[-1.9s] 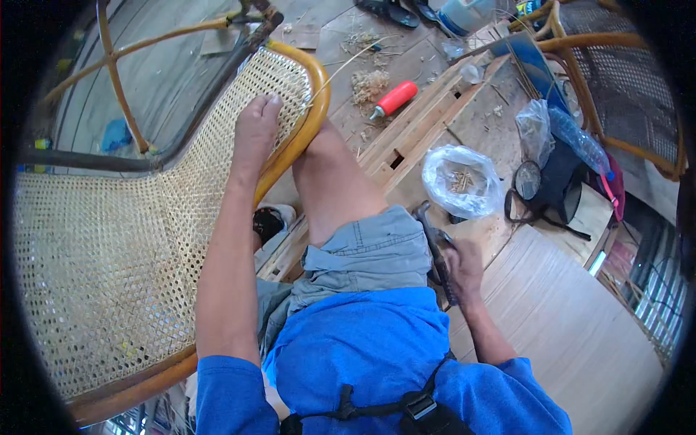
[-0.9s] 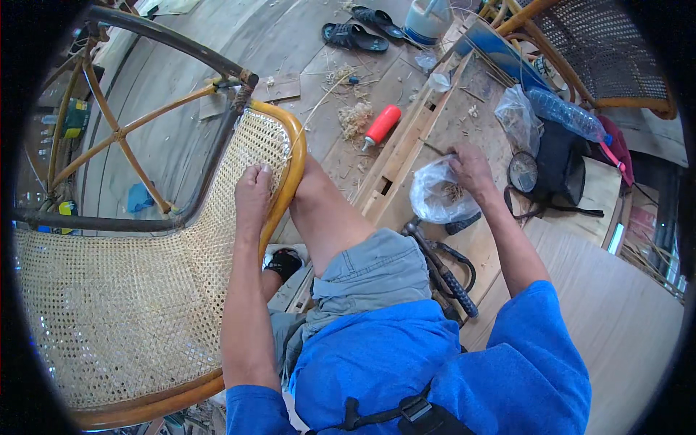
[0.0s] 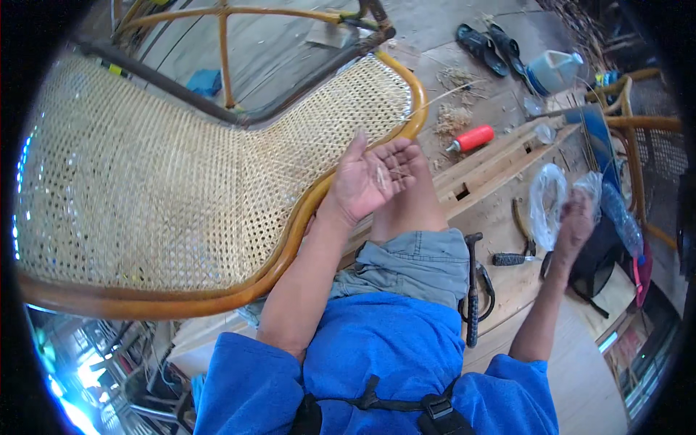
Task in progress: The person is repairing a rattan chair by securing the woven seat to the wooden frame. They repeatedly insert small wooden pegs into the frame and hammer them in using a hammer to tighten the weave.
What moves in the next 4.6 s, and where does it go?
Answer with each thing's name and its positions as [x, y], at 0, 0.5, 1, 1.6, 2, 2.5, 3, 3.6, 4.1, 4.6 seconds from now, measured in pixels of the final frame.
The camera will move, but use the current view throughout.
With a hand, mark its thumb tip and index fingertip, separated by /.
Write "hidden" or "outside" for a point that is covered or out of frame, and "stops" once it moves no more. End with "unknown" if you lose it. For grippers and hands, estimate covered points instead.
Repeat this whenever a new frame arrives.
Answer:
handful of small wooden pegs: [382, 177] [390, 183] [386, 189] [392, 197] hidden hidden hidden hidden hidden hidden
small wooden peg: hidden hidden hidden [409, 174] [423, 172] [436, 144] [436, 139] [408, 116] hidden hidden
left hand: [359, 130]/[407, 142] [334, 140]/[408, 145] [335, 142]/[411, 148] [397, 166]/[411, 177] [410, 161]/[416, 174] [423, 113]/[412, 112] [417, 117]/[412, 114] [414, 106]/[415, 107] [415, 103]/[415, 105] [418, 100]/[417, 102]
right hand: [574, 194]/[570, 189] [427, 174]/[422, 163] [397, 187]/[395, 172] [414, 173]/[410, 167] [430, 166]/[427, 163] [450, 136]/[449, 133] [447, 128]/[445, 123] [415, 110]/[412, 104] [411, 115]/[409, 112] [410, 113]/[404, 105]

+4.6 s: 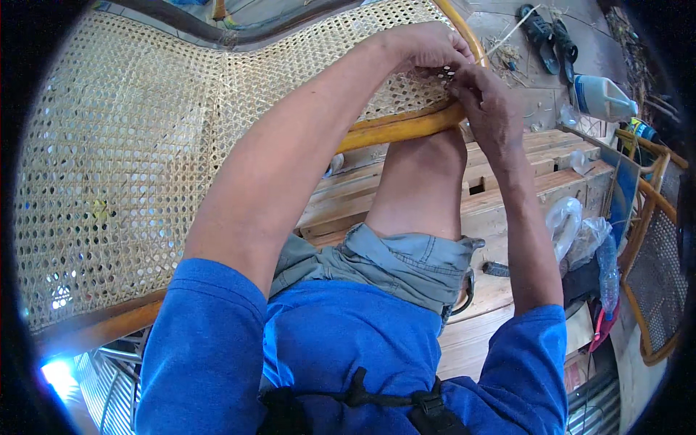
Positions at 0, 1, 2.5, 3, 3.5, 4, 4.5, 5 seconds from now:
black-handled hammer: hidden hidden hidden [468, 281] [516, 199] [498, 172] [494, 166] [492, 168]
left hand: [474, 72]/[469, 73] [498, 78]/[491, 72] [484, 65]/[477, 64] [475, 84]/[473, 83] stops
right hand: [461, 86]/[457, 74] [469, 97]/[459, 82] [471, 85]/[464, 75] [460, 279]/[464, 271] [505, 212]/[500, 202] [494, 166]/[490, 182] [484, 173]/[490, 179] [477, 177]/[489, 187]

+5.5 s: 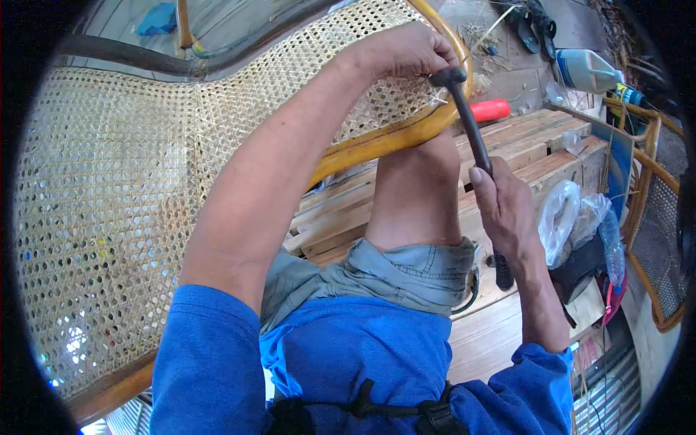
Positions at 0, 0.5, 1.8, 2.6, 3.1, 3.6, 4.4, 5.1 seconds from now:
rattan chair with light woven seat: [196, 113] [195, 119] [196, 131] [196, 131] [197, 133] [196, 137] [198, 139] [204, 148]
black-handled hammer: [483, 170] [520, 179] [487, 162] [488, 164] [482, 170] [478, 172] [482, 185] [441, 207]
left hand: [455, 82]/[451, 78] [432, 89]/[395, 74] [401, 118]/[414, 105] [399, 115]/[408, 87] [386, 122]/[385, 107] [286, 146]/[285, 128] [280, 159]/[280, 150] [270, 172]/[274, 155]
right hand: [472, 171]/[485, 181] [507, 182]/[507, 181] [476, 154]/[486, 159] [478, 154]/[484, 158] [470, 156]/[477, 160] [467, 161]/[476, 166] [467, 173]/[472, 173] [436, 205]/[438, 199]

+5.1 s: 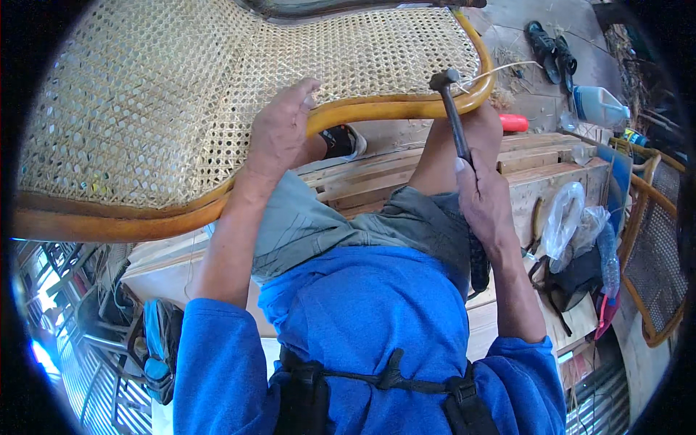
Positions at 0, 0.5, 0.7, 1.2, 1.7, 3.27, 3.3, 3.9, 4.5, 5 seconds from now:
rattan chair with light woven seat: [250, 59] [249, 59] [251, 59] [245, 57] [240, 64] [205, 48] [208, 45] [204, 39] [230, 56] [227, 64]
black-handled hammer: [465, 167] [463, 168] [472, 163] [463, 167] [450, 166] [412, 145] [408, 155] [412, 156] [425, 156] [479, 283]
left hand: [307, 100]/[315, 86] [298, 95]/[297, 80] [299, 95]/[298, 89] [286, 122]/[290, 116] [277, 112]/[283, 108] [313, 134]/[310, 134] [313, 135]/[310, 136] [307, 122]/[306, 116] [308, 122]/[307, 123] [319, 108]/[308, 120]
right hand: [463, 162]/[463, 162] [461, 160]/[463, 155] [465, 160]/[466, 160] [456, 163]/[460, 163] [446, 155]/[454, 151] [410, 168]/[430, 129] [409, 164]/[428, 133] [406, 166]/[418, 167] [408, 158]/[415, 167] [465, 292]/[469, 292]

